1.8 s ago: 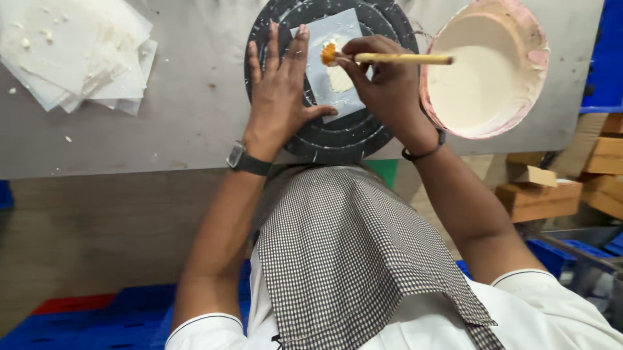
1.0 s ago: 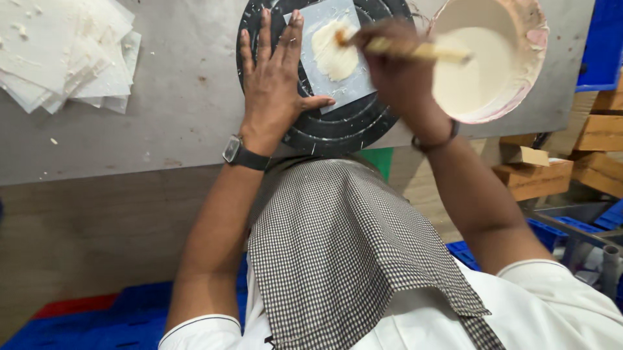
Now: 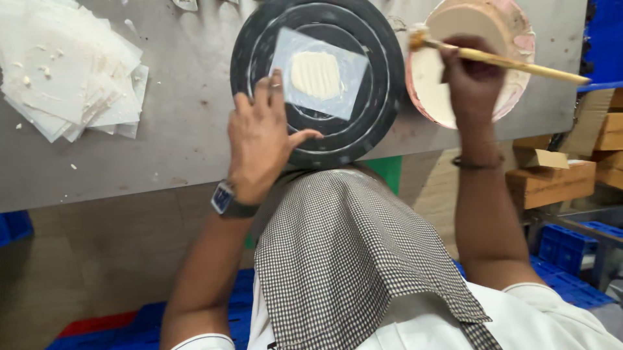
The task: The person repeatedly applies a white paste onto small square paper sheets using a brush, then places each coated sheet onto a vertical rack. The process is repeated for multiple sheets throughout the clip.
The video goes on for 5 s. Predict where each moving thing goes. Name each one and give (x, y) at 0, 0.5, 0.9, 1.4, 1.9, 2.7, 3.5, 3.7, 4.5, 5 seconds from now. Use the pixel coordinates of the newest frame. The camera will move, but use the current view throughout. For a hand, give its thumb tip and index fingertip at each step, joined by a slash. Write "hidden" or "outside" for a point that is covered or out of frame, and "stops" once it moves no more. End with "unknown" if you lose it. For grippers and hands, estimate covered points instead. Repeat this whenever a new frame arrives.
yellow-handled brush: (496, 60) (519, 106) (557, 74) (353, 86) (348, 107) (397, 84) (437, 98) (420, 94) (403, 43) (399, 65)
translucent paper sheet: (318, 74) (313, 87) (317, 87) (321, 84) (321, 84) (321, 84) (328, 79) (327, 73) (321, 73) (321, 73)
left hand: (315, 139)/(269, 71) (300, 101)/(259, 49) (317, 133)/(269, 56) (330, 137)/(284, 57) (331, 137)/(285, 58) (325, 138)/(280, 56) (327, 123)/(284, 43) (321, 120)/(290, 40) (328, 121)/(281, 45) (325, 120)/(279, 46)
right hand: (442, 45)/(443, 41) (480, 81)/(479, 73) (529, 59)/(525, 61) (322, 79)/(322, 71) (325, 89)/(329, 83) (355, 90)/(357, 82) (384, 93)/(388, 80) (366, 88)/(370, 80) (352, 43)/(356, 45) (360, 66)/(358, 63)

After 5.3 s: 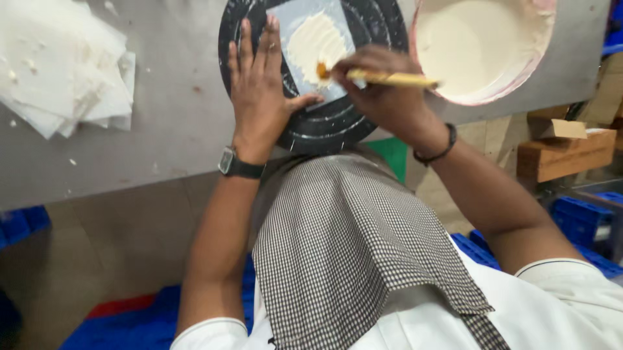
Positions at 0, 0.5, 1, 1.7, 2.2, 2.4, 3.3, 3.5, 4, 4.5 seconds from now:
yellow-handled brush: (380, 78) (441, 63) (365, 68) (345, 92) (361, 99) (432, 45) (542, 53) (557, 45) stops
translucent paper sheet: (315, 51) (311, 53) (315, 64) (315, 64) (315, 64) (315, 64) (303, 57) (300, 64) (293, 61) (303, 83)
left hand: (323, 103)/(270, 21) (316, 136)/(266, 64) (316, 124)/(273, 33) (317, 123)/(274, 34) (316, 122)/(271, 32) (313, 119)/(270, 27) (262, 29)/(255, 31) (241, 28)/(247, 32) (291, 82)/(298, 45) (309, 101)/(297, 77)
right hand: (341, 64)/(345, 59) (377, 60)/(381, 50) (324, 74)/(328, 64) (323, 75)/(324, 71) (339, 83)/(338, 74) (367, 41)/(370, 35) (513, 56)/(507, 79) (528, 49)/(528, 46) (300, 130)/(299, 113) (341, 77)/(337, 66)

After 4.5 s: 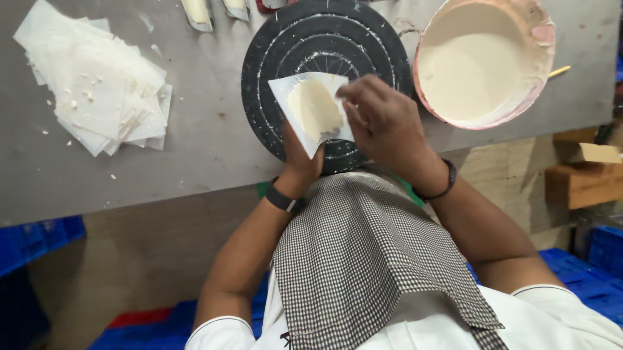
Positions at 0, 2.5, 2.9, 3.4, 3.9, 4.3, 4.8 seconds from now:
translucent paper sheet: hidden hidden hidden hidden (33, 62) (324, 85) (325, 89)
left hand: (322, 125)/(311, 104) (328, 107)/(322, 102) (202, 75)/(186, 67) (134, 78)/(123, 75) (1, 53)/(2, 59) (288, 116)/(296, 112) (303, 84)/(295, 65)
right hand: (348, 104)/(344, 95) outside (351, 105)/(351, 80) (335, 110)/(335, 83) (333, 107)/(333, 89) (365, 88)/(364, 70) (354, 112)/(365, 87)

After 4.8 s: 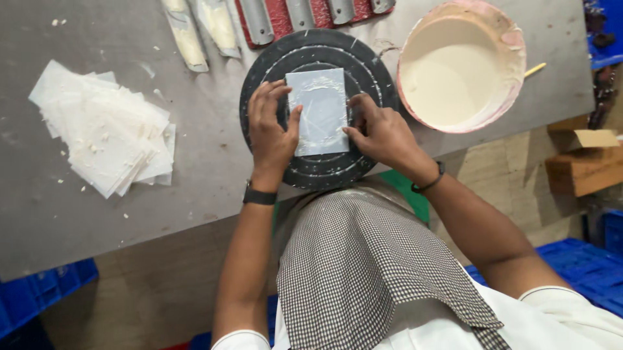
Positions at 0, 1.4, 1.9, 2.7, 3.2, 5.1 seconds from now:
yellow-handled brush: (533, 70) (566, 40) (521, 68) (515, 90) (551, 61) hidden
left hand: (296, 109)/(287, 93) (291, 116)/(282, 103) (301, 118)/(295, 109) (296, 119)/(291, 112) (302, 135)/(276, 104) (342, 153)/(284, 92)
right hand: (347, 129)/(354, 105) (538, 45)/(532, 48) (471, 71)/(471, 75) (464, 78)/(466, 69) (531, 56)/(520, 53) (438, 27)/(454, 22)

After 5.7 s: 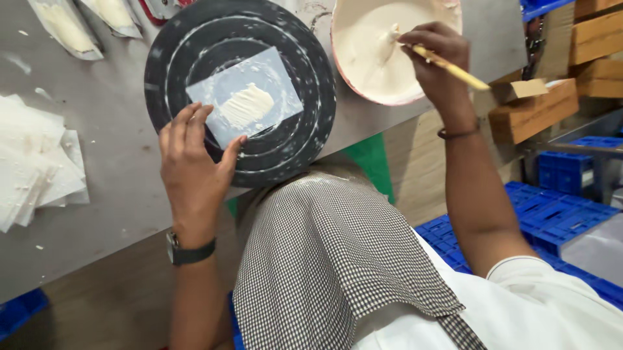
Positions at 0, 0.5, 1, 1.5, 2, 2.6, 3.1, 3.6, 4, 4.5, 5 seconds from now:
yellow-handled brush: (440, 61) (457, 17) (316, 44) (290, 54) (301, 72) (347, 30) (439, 34) (470, 56) (445, 17) (272, 70) (293, 78)
left hand: (243, 139)/(208, 107) (257, 124)/(197, 73) (286, 130)/(209, 72) (288, 126)/(215, 64) (283, 134)/(212, 68) (278, 137)/(206, 70) (251, 150)/(193, 108) (242, 120)/(188, 80) (249, 115)/(185, 67) (283, 133)/(206, 69) (285, 132)/(209, 68)
right hand: (407, 49)/(405, 41) (451, 11)/(437, 15) (267, 78)/(271, 69) (269, 67)/(272, 66) (274, 80)/(273, 79) (283, 66)/(287, 63) (399, 53)/(402, 50) (426, 45)/(431, 34) (408, 26)/(397, 29) (246, 70)/(248, 66) (265, 68)/(265, 67)

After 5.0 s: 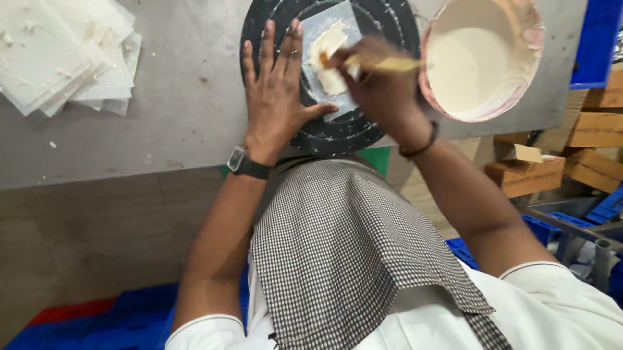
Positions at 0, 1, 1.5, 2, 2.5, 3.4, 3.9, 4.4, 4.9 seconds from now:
yellow-handled brush: (372, 62) (448, 66) (515, 62) (534, 103) (450, 53) (359, 83) (367, 93) (423, 63) (446, 67)
black round turntable: (331, 68) (331, 68) (325, 60) (325, 57) (325, 63) stops
left hand: (337, 113)/(294, 25) (329, 116)/(287, 26) (324, 98)/(285, 18) (310, 74)/(266, 18) (327, 110)/(281, 33) (335, 116)/(293, 34) (328, 118)/(284, 35) (326, 121)/(282, 37) (329, 109)/(299, 21)
right hand: (349, 45)/(351, 43) (374, 51)/(382, 41) (462, 68)/(467, 66) (495, 74)/(503, 67) (398, 59)/(396, 53) (344, 56)/(349, 58) (351, 74)/(358, 71) (359, 59)/(368, 53) (386, 68)/(389, 60)

